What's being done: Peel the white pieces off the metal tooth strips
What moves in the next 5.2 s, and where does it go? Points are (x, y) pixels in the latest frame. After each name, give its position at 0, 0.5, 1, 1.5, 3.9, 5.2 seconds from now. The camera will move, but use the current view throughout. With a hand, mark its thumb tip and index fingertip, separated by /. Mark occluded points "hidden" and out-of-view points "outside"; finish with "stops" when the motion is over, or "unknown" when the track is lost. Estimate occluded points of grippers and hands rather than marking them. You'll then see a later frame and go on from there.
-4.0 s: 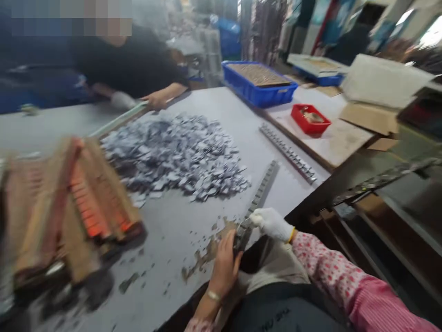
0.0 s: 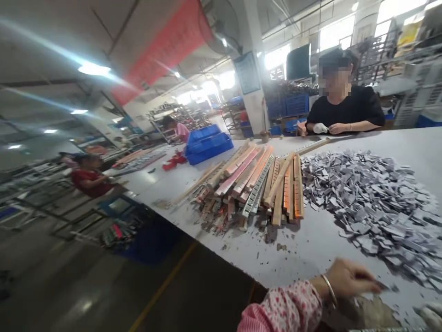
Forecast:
long gray slotted metal strip: (380, 265) (380, 265) (380, 265) outside (375, 323) (367, 331)

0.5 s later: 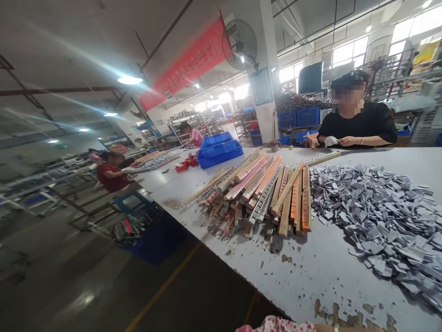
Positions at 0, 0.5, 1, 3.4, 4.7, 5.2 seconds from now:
long gray slotted metal strip: (397, 295) (397, 295) outside outside outside outside

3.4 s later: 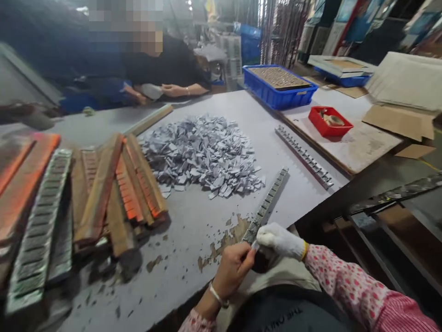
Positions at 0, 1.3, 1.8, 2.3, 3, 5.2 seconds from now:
small flat white piece: hidden hidden (257, 218) (264, 229) hidden hidden
right hand: (254, 240)/(259, 251) (261, 202)/(265, 210) (263, 216)/(263, 222) (262, 224)/(268, 232) (273, 212)/(276, 213) (266, 223)/(274, 231)

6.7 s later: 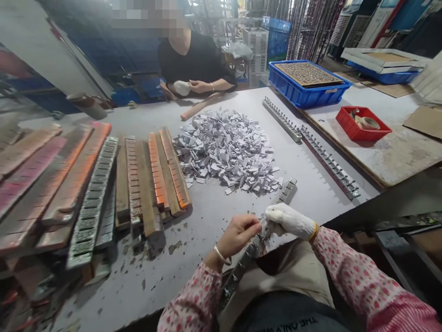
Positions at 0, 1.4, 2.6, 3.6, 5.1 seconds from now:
long gray slotted metal strip: (258, 243) (274, 238) (256, 244) (263, 238) (256, 245)
left hand: (263, 224)/(259, 232) (280, 257)/(279, 228) (254, 207)/(255, 216) (276, 238)/(270, 217) (263, 230)/(256, 241)
right hand: (265, 214)/(271, 224) (284, 215)/(293, 220) (267, 206)/(271, 215) (282, 206)/(288, 215) (266, 223)/(268, 241)

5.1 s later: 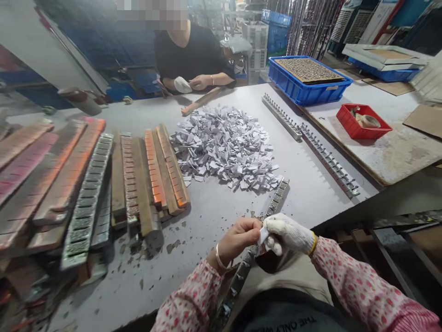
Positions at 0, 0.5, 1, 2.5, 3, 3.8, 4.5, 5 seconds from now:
long gray slotted metal strip: (253, 249) (253, 249) (261, 238) (256, 239) stops
small flat white piece: (263, 235) (270, 225) hidden hidden hidden hidden hidden hidden
small flat white piece: hidden hidden hidden hidden hidden hidden (261, 219) (272, 237)
left hand: (261, 228)/(254, 239) (272, 229)/(267, 244) (275, 245)/(274, 215) (273, 229)/(259, 241) (273, 232)/(272, 212) (254, 188)/(252, 184) (261, 219)/(253, 227) (274, 236)/(266, 259)
right hand: (264, 221)/(266, 239) (272, 217)/(275, 230) (277, 200)/(284, 204) (273, 216)/(279, 231) (283, 192)/(289, 199) (278, 198)/(286, 202) (266, 226)/(272, 228) (272, 229)/(275, 244)

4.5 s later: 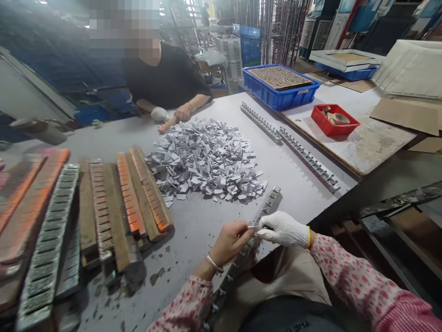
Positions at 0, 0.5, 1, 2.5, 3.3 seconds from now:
small flat white piece: (253, 227) (265, 245) (266, 238) hidden hidden
small flat white piece: hidden hidden hidden (257, 220) (266, 219)
left hand: (253, 228)/(246, 237) (265, 243)/(261, 268) (266, 237)/(254, 254) (253, 220)/(251, 229) (261, 226)/(262, 231)
right hand: (259, 234)/(265, 234) (264, 236)/(270, 251) (266, 228)/(267, 241) (257, 214)/(259, 216) (267, 209)/(268, 223)

